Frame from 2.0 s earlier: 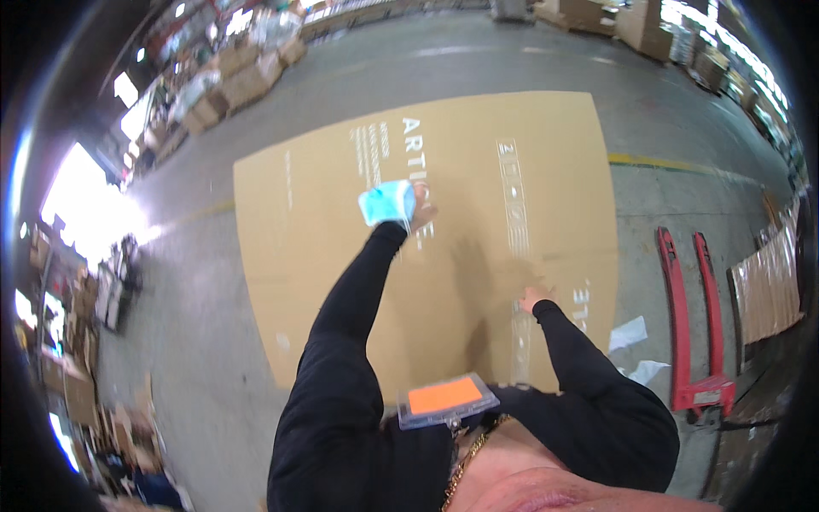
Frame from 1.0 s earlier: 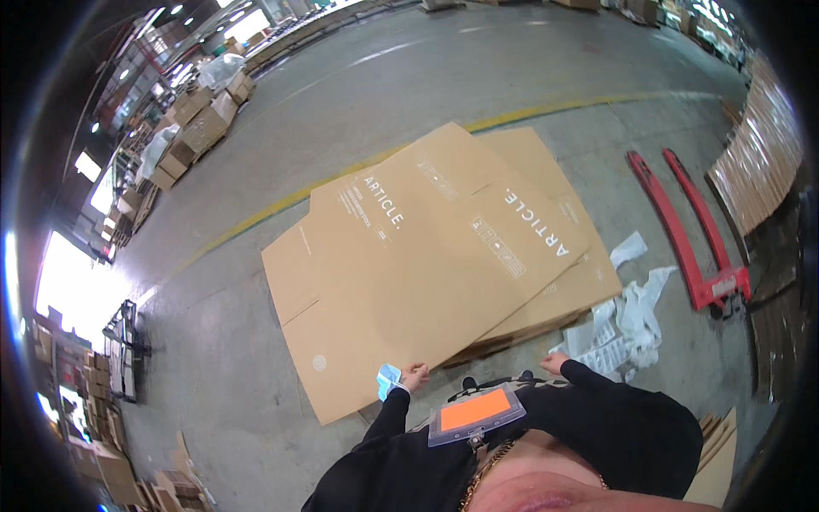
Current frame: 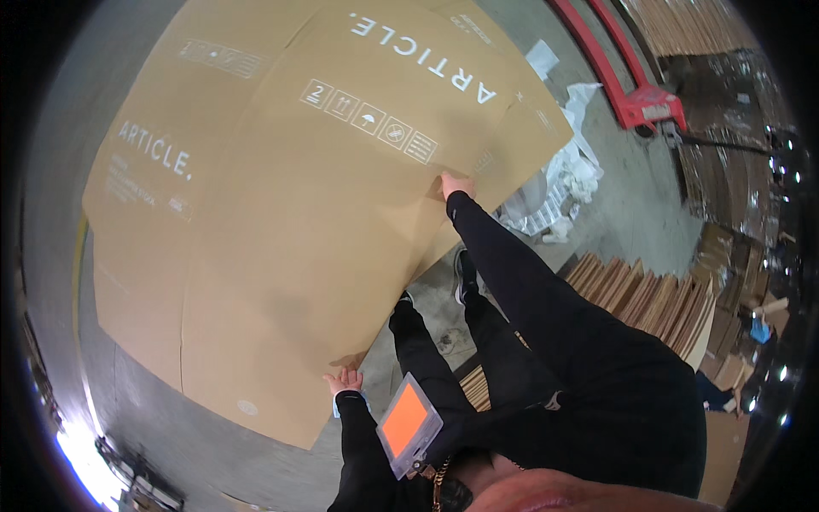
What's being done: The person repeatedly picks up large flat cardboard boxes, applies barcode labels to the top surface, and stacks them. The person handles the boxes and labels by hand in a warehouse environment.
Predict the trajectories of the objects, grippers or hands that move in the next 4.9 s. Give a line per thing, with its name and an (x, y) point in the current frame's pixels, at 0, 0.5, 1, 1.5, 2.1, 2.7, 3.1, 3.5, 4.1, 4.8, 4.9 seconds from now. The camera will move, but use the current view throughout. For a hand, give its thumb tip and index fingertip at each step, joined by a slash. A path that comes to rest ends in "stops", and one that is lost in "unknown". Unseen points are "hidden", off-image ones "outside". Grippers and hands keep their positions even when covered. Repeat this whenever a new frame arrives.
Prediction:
large flat cardboard box: (275, 179) (290, 170) (314, 150) (276, 160) stops
white sheet of barcode labels: (522, 207) (522, 207) (522, 207) (522, 207) (527, 175) (524, 176) (527, 177) (533, 178) (531, 188) (540, 191) (540, 191)
left hand: (308, 364)/(336, 369) (322, 346)/(348, 344) (326, 336)/(341, 344) (488, 243)/(485, 244) (537, 192)/(529, 196) (529, 204)/(523, 209) (531, 205)/(526, 212) (536, 209)/(534, 222) (530, 212)/(521, 223) (578, 247)/(582, 235) (574, 242)/(576, 238)
right hand: (447, 172)/(463, 179) (454, 172)/(460, 177) (492, 184)/(496, 194) (519, 217)/(518, 223) (550, 220)/(548, 216) (545, 229)/(545, 225) (544, 223)/(547, 221) (542, 227)/(543, 227) (576, 227)/(576, 227) (571, 245)/(574, 243) (567, 240)/(571, 237)

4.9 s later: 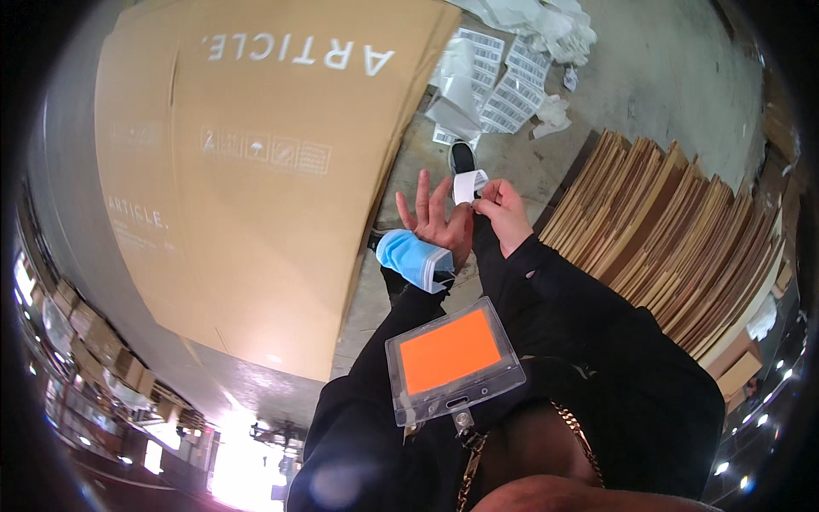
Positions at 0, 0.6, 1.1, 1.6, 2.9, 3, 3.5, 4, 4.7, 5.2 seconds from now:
white barcode label: (470, 186) (177, 413) (174, 449) (169, 442) (179, 374) (178, 362) (166, 259) (168, 254) (166, 265) (165, 268)
left hand: (469, 213)/(466, 210) (256, 310)/(256, 307) (242, 343)/(236, 344) (229, 335)/(232, 333) (227, 300)/(234, 294) (222, 291)/(228, 286) (170, 249)/(179, 248) (177, 242)/(183, 241) (175, 252)/(178, 252) (175, 249)/(180, 247)
right hand: (472, 202)/(482, 192) (306, 253)/(311, 241) (239, 346)/(227, 347) (231, 338)/(225, 341) (172, 275)/(173, 263) (171, 266)/(173, 251) (141, 217)/(140, 208) (151, 212)/(148, 204) (152, 220)/(149, 213) (151, 226)/(148, 218)

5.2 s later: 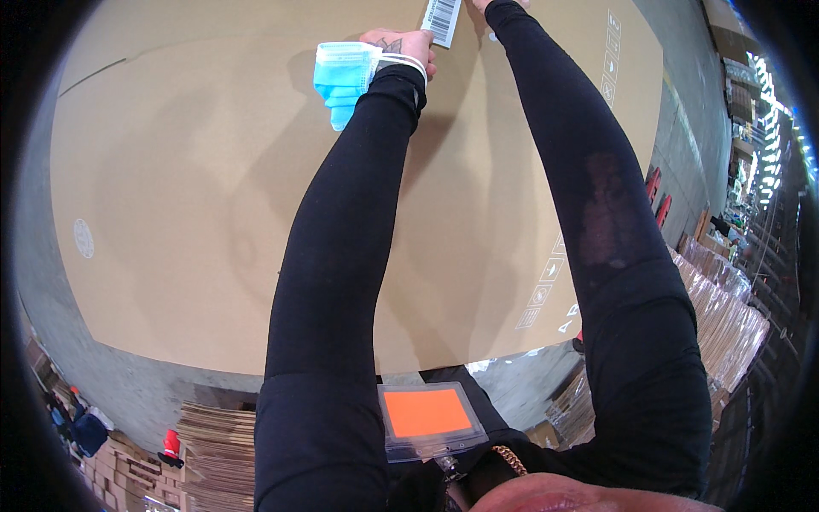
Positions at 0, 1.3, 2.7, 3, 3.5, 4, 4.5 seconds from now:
large flat cardboard box: (371, 115) (371, 115) (395, 113) (403, 149) (563, 498) hidden hidden
white barcode label: (443, 17) (436, 43) (665, 188) stops
left hand: (428, 31)/(425, 43) (418, 26)/(413, 39) (306, 361)/(321, 353) (305, 398)/(312, 386) unknown
right hand: outside outside (475, 388)/(467, 387) (486, 402)/(467, 393) (673, 469)/(674, 439) unknown

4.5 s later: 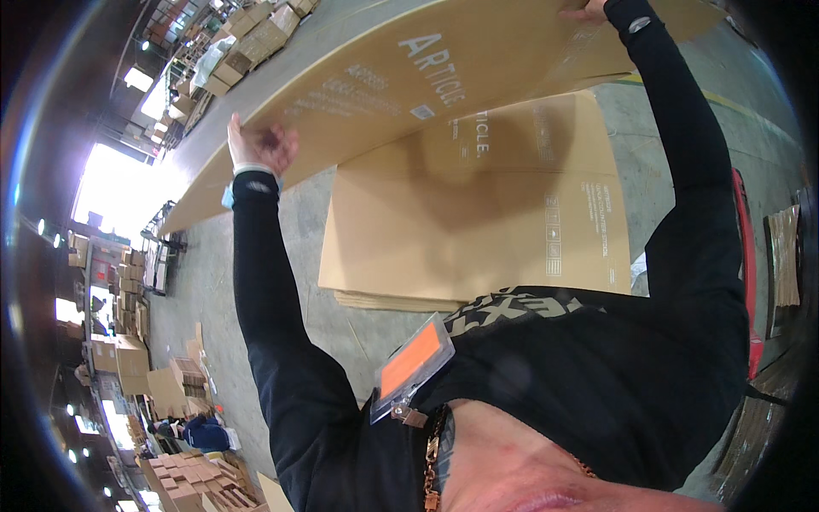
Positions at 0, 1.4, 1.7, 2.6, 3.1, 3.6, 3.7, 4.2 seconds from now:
large flat cardboard box: (416, 83) (463, 82) (435, 96) (288, 342) outside outside outside outside
left hand: (257, 105)/(293, 114) (277, 65)/(299, 75) (287, 77)/(308, 77) (235, 442)/(237, 433) outside outside outside outside
right hand: outside outside outside (631, 176)/(605, 162) (303, 352)/(295, 347) (346, 465)/(345, 463) (344, 466)/(343, 463) (350, 495)/(349, 492)

